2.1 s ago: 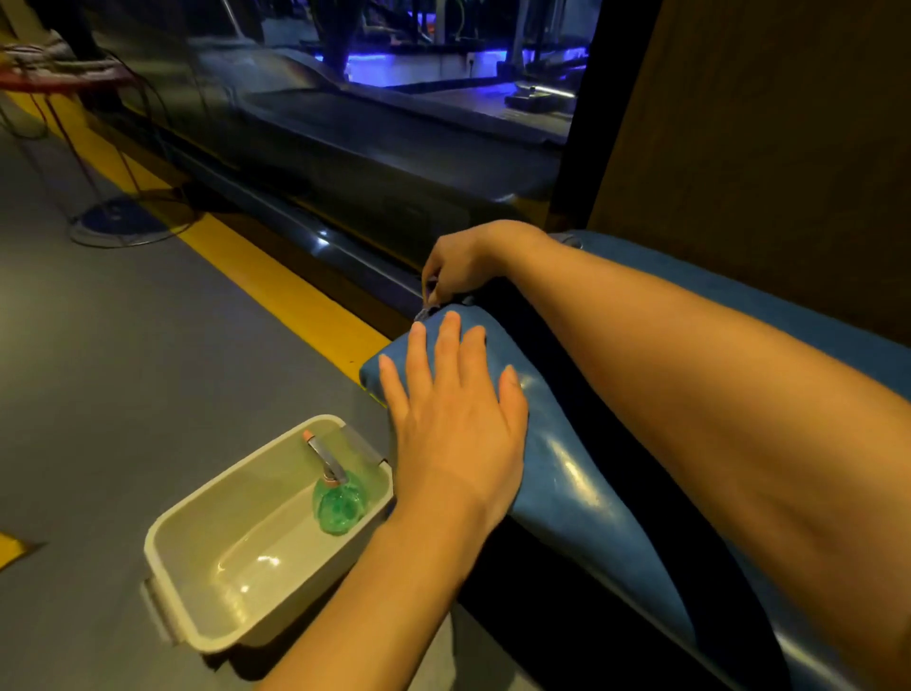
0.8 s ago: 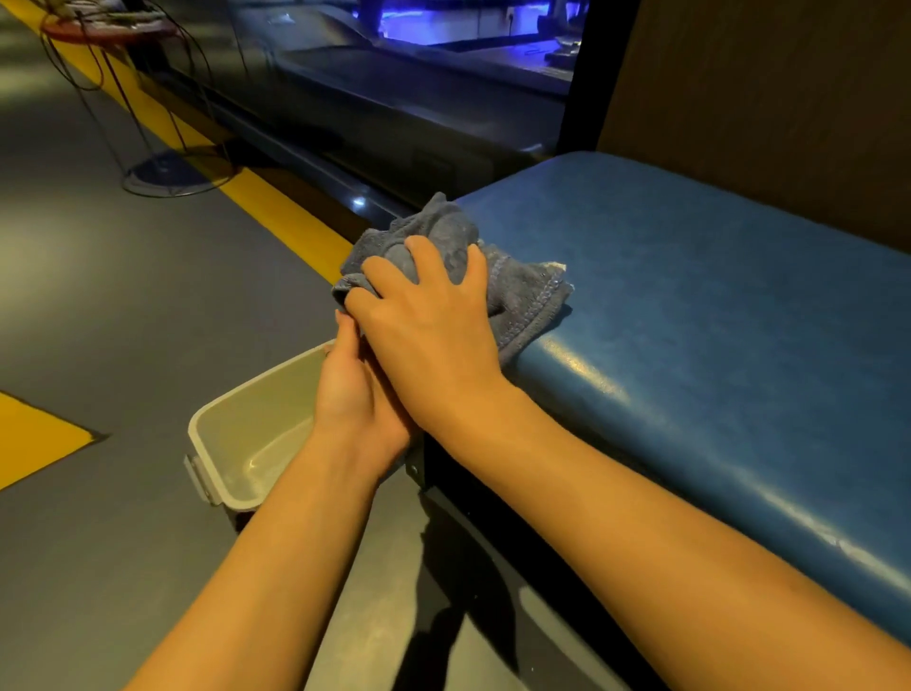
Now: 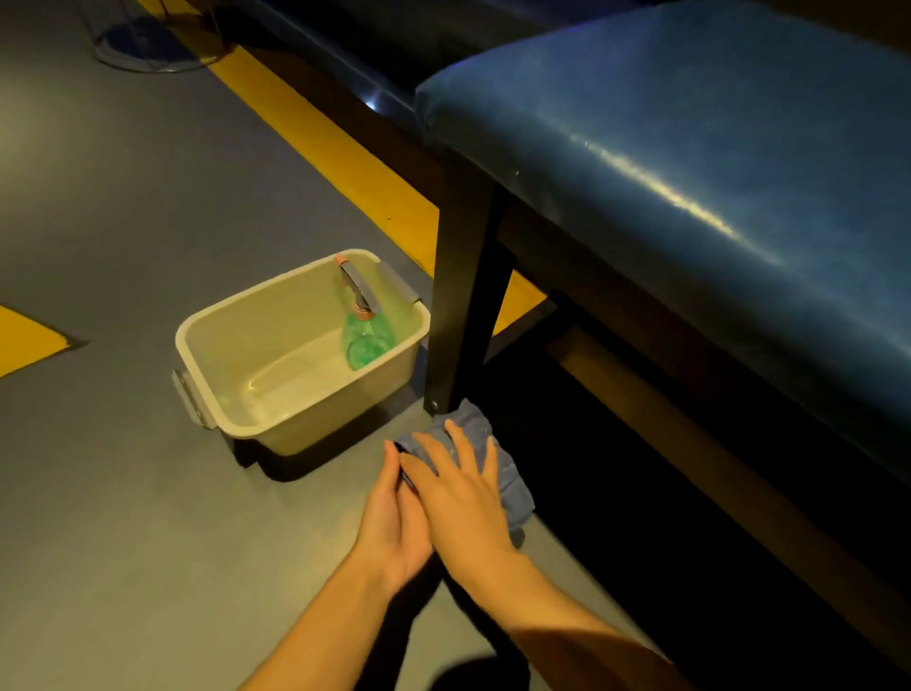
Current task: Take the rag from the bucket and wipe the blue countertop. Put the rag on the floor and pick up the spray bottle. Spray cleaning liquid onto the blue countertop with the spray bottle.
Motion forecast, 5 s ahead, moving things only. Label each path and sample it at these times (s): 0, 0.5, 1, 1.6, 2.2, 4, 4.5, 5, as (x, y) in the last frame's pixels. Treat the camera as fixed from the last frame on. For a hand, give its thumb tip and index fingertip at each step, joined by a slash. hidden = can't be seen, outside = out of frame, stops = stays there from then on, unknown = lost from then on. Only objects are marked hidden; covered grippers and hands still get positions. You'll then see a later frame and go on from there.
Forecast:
blue-grey rag: (470, 453) (412, 521) (401, 513) (400, 505) (403, 492) stops
left hand: (421, 426)/(441, 429) (399, 501)/(400, 496) (378, 507)/(355, 514) (410, 528)/(386, 472) (308, 299)/(321, 289) unknown
right hand: (406, 500)/(394, 463) (468, 502)/(472, 478) (452, 494)/(451, 492) (435, 519)/(427, 461) (340, 286)/(362, 240) unknown

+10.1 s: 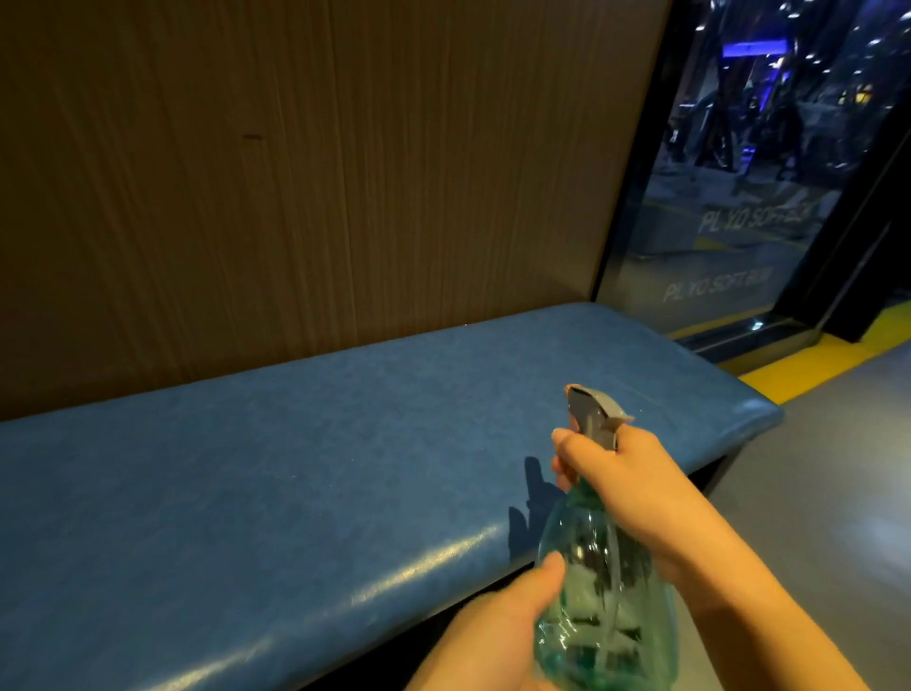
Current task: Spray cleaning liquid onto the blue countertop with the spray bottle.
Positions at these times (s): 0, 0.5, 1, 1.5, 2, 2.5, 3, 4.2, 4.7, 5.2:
green spray bottle: (601, 563) (595, 479) (603, 390) (626, 390) (661, 412) (693, 462) (697, 544) (675, 570) (613, 543) (503, 451)
right hand: (548, 433)/(557, 466) (565, 370)/(566, 385) (566, 311)/(576, 323) (597, 320)/(610, 333) (634, 337)/(658, 348) (664, 380)/(668, 392) (657, 435)/(675, 453) (646, 449)/(652, 444) (570, 420)/(584, 435) (471, 338)/(486, 345)

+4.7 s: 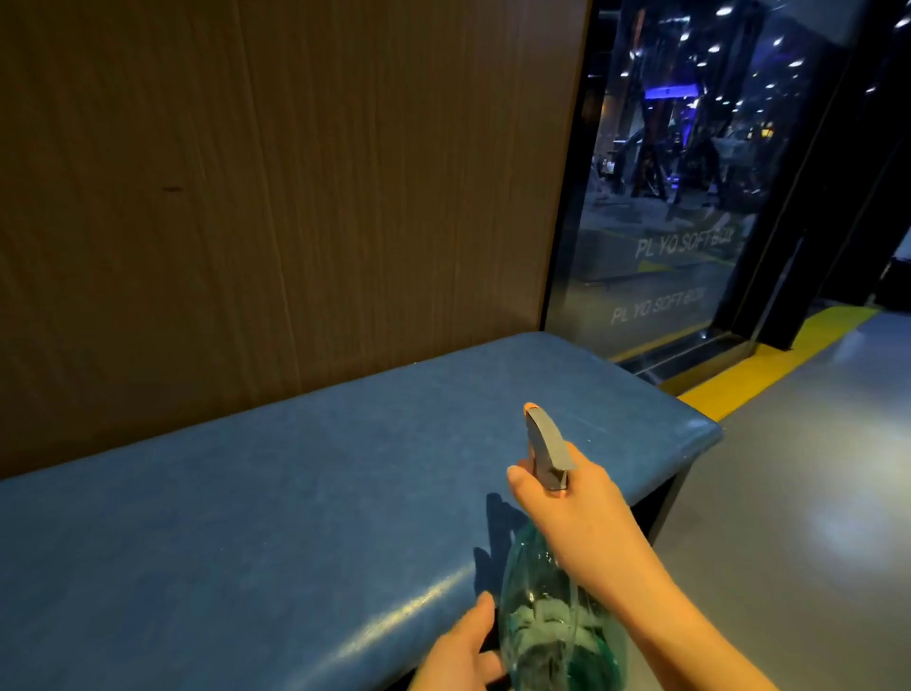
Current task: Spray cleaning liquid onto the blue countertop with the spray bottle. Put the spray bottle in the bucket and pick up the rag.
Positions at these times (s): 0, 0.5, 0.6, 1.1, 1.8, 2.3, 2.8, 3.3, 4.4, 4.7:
green spray bottle: (558, 591) (435, 506) (396, 500) (20, 565) hidden hidden hidden hidden hidden hidden
right hand: (509, 463)/(525, 476) (398, 389)/(415, 394) (374, 385)/(376, 396) (4, 426)/(20, 453) unknown

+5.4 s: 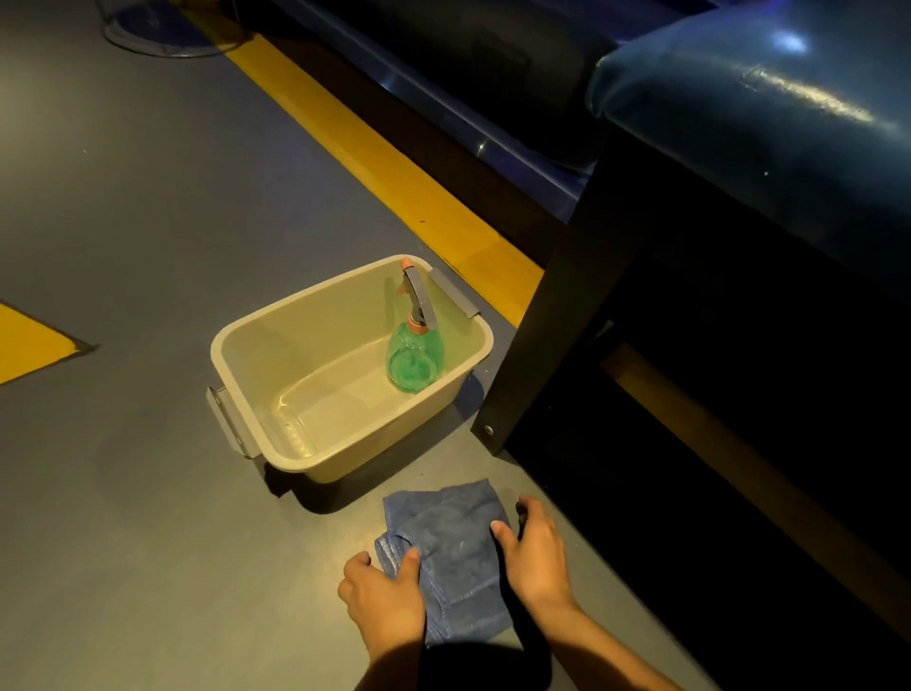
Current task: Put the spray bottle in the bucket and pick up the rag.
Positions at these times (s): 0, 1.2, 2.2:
blue-grey rag: (450, 556) (391, 353) (332, 407)
left hand: (414, 552)/(368, 557) (399, 366)/(374, 364) (310, 383)/(318, 387)
right hand: (494, 520)/(519, 493) (413, 361)/(415, 337) (361, 406)/(364, 388)

